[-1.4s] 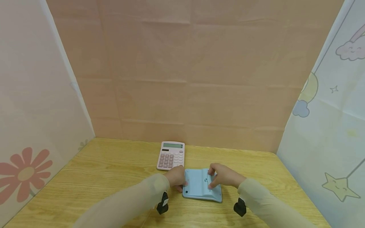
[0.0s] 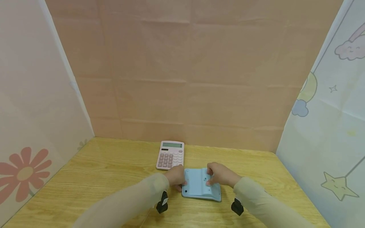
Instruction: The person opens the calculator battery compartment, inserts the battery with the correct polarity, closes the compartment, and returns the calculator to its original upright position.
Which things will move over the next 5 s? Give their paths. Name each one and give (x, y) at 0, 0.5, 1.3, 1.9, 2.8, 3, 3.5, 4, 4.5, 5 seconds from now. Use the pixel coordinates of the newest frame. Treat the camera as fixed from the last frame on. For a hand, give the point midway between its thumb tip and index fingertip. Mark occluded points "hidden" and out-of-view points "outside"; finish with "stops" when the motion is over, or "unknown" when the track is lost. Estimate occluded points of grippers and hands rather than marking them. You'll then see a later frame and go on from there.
right hand: (211, 183) (211, 183) (211, 184) (212, 183) (210, 182) (210, 182) (213, 182) (214, 182) (212, 182) (218, 179)

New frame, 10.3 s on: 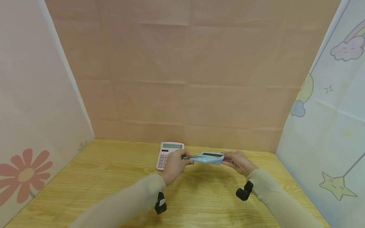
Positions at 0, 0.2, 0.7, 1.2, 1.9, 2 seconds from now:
left hand: (196, 162) (196, 160) (193, 156) (190, 158) (191, 164) (192, 165)

